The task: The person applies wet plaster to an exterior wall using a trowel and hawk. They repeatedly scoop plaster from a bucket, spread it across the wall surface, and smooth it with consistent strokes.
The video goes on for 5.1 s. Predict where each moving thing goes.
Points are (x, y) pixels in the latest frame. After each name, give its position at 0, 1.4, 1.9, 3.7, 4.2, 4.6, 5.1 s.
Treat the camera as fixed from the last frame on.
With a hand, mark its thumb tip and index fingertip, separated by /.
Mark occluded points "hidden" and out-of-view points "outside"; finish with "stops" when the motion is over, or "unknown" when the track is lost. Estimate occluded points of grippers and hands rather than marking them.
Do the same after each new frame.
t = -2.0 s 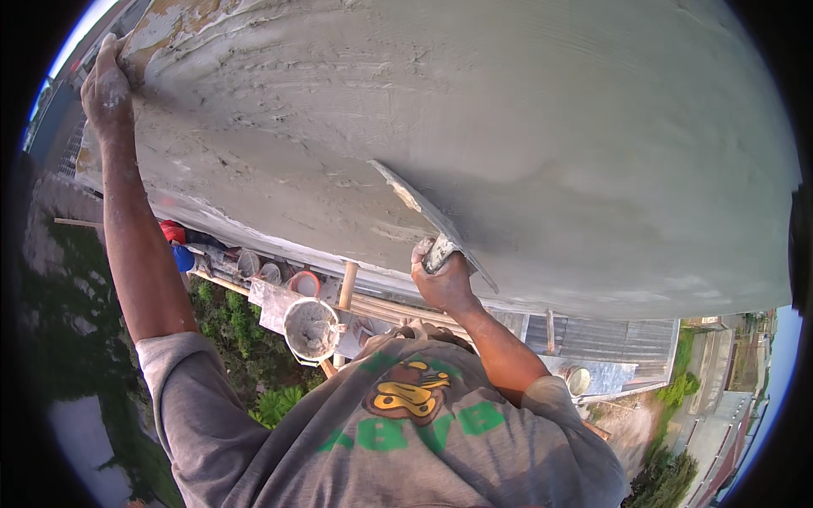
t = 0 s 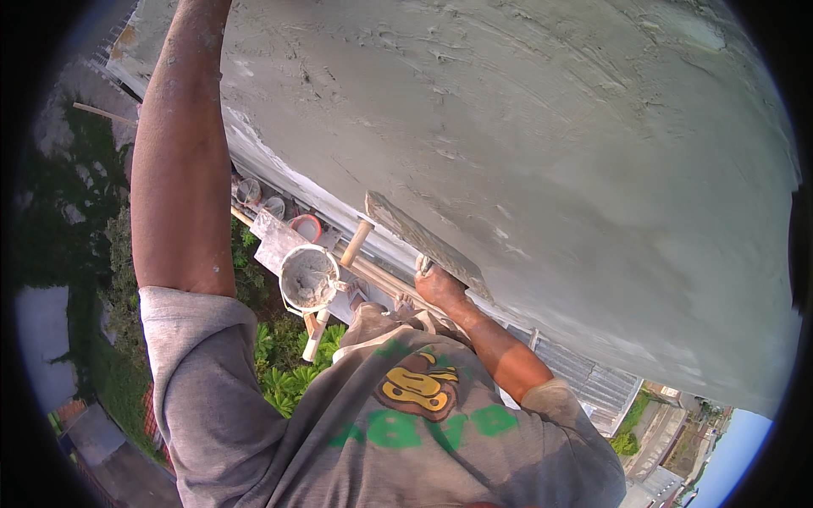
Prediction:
rectangular steel plastering trowel: (427, 245) (448, 258) (534, 253) (407, 264) (406, 246) (380, 252) (343, 259)
right hand: (422, 267)/(427, 261) (455, 286)/(454, 269) (517, 280)/(520, 276) (405, 287)/(411, 274) (411, 276)/(416, 259) (390, 276)/(394, 264) (354, 284)/(358, 272)

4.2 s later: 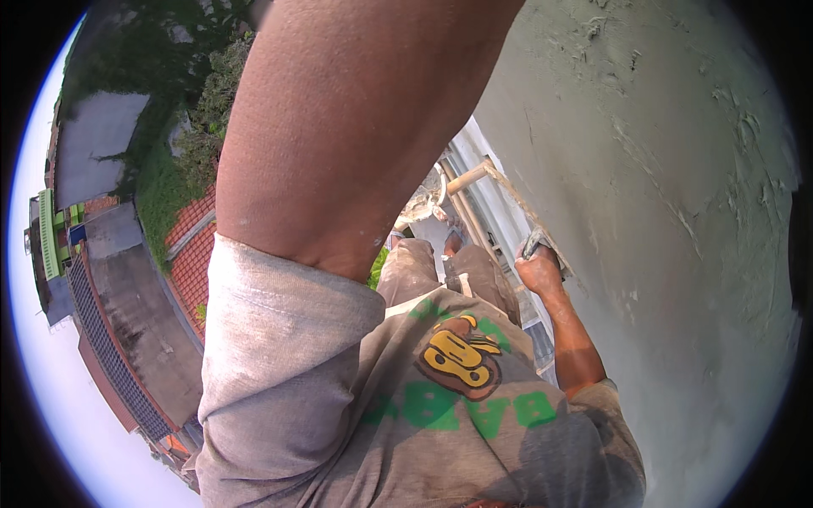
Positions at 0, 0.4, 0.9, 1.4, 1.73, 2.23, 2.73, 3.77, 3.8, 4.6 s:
rectangular steel plastering trowel: (531, 225) (508, 218) (466, 198) (413, 220) (406, 239) (411, 246) (415, 245) (395, 250) (395, 250) (397, 199)
small scooping trowel: (429, 204) (429, 204) (429, 204) (429, 204) (429, 204) (424, 186) (419, 170) (421, 206) stops
right hand: (519, 256)/(532, 242) (504, 247)/(512, 235) (463, 228)/(473, 218) (417, 242)/(414, 231) (447, 192)/(451, 186) (444, 204)/(446, 194) (442, 183)/(443, 175) (444, 226)/(447, 223) (446, 227)/(449, 224) (432, 252)/(440, 236)

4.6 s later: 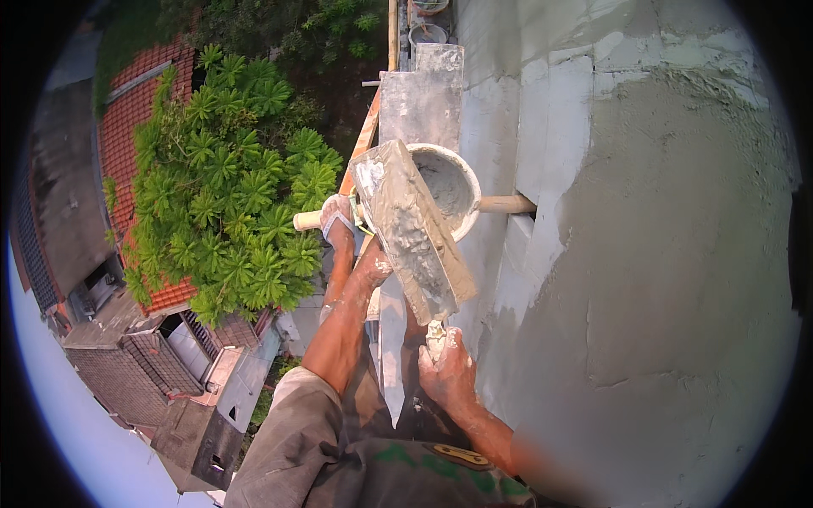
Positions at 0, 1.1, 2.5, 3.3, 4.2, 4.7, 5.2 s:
rectangular steel plastering trowel: (404, 231) (398, 225) (652, 315) hidden outside hidden hidden
small scooping trowel: (438, 277) (500, 234) hidden (445, 308) stops
left hand: (404, 226)/(394, 204) (375, 220)/(374, 208) (634, 350)/(643, 317) unknown
right hand: (426, 351)/(447, 333) (488, 314)/(493, 303) (618, 322)/(651, 301) unknown

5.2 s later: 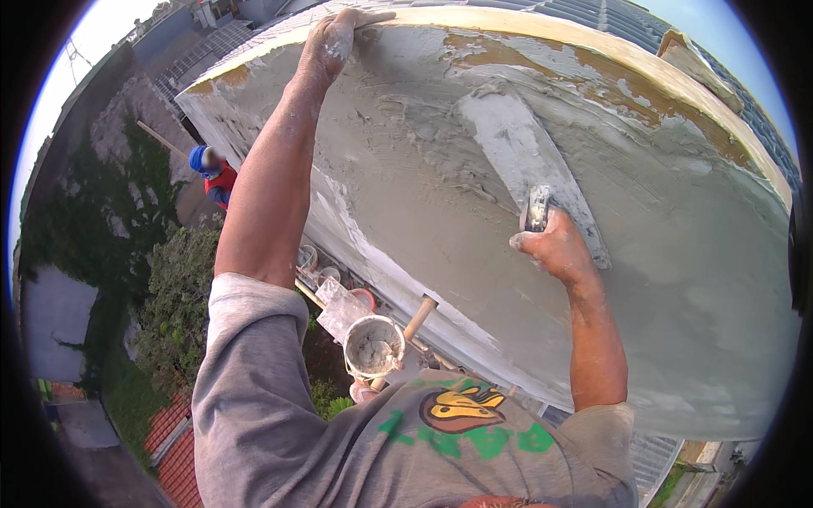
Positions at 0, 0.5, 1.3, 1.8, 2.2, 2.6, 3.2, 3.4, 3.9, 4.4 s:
rectangular steel plastering trowel: (536, 178) (438, 232) (434, 195) (585, 258) (585, 267) (568, 186) (610, 265) (424, 204) (510, 196) (678, 293)
left hand: (354, 12)/(363, 21) (354, 12)/(359, 23) (334, 15)/(346, 20) (341, 14)/(360, 12) (350, 14)/(359, 24) (348, 15)/(359, 24) (347, 13)/(354, 24) (346, 14)/(348, 26) (338, 16)/(354, 20) (338, 15)/(359, 15)
right hand: (518, 241)/(530, 234) (400, 259)/(404, 250) (408, 216)/(411, 217) (538, 290)/(551, 288) (565, 299)/(568, 301) (526, 250)/(535, 242) (525, 292)/(542, 296) (394, 234)/(401, 233) (463, 234)/(477, 233) (605, 308)/(618, 311)

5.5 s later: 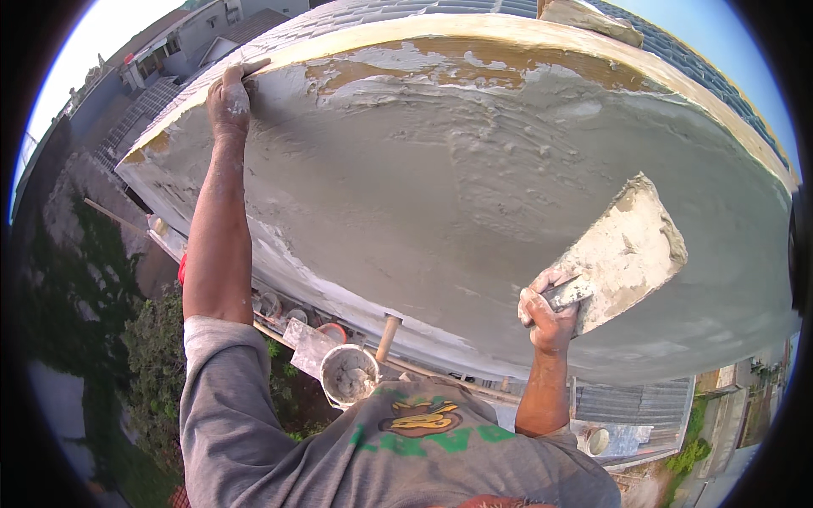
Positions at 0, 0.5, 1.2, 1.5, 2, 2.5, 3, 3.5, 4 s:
rectangular steel plastering trowel: (612, 260) (483, 205) (572, 269) (442, 183) (609, 261) (369, 196) (519, 200) (666, 287) (490, 180)
right hand: (527, 293)/(543, 285) (426, 252)/(440, 248) (497, 309)/(512, 305) (408, 257)/(415, 243) (536, 291)/(550, 275) (335, 232)/(344, 232) (446, 252)/(461, 251) (586, 298)/(600, 300) (437, 259)/(446, 244)

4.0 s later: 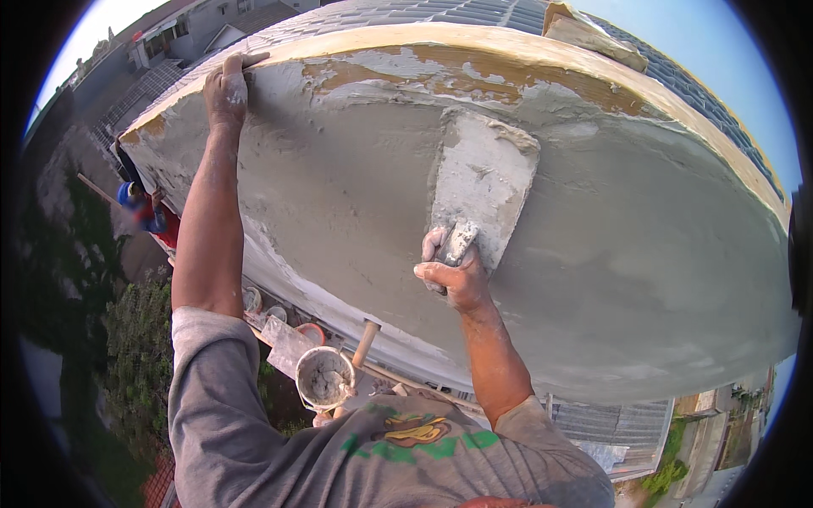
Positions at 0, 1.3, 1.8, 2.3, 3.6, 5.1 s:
rectangular steel plastering trowel: (479, 193) (542, 243) (318, 203) (371, 268) (364, 267) (411, 276)
right hand: (419, 269)/(429, 255) (509, 283)/(513, 270) (324, 243)/(330, 233) (373, 323)/(388, 302) (352, 283)/(354, 278) (408, 303)/(416, 298)

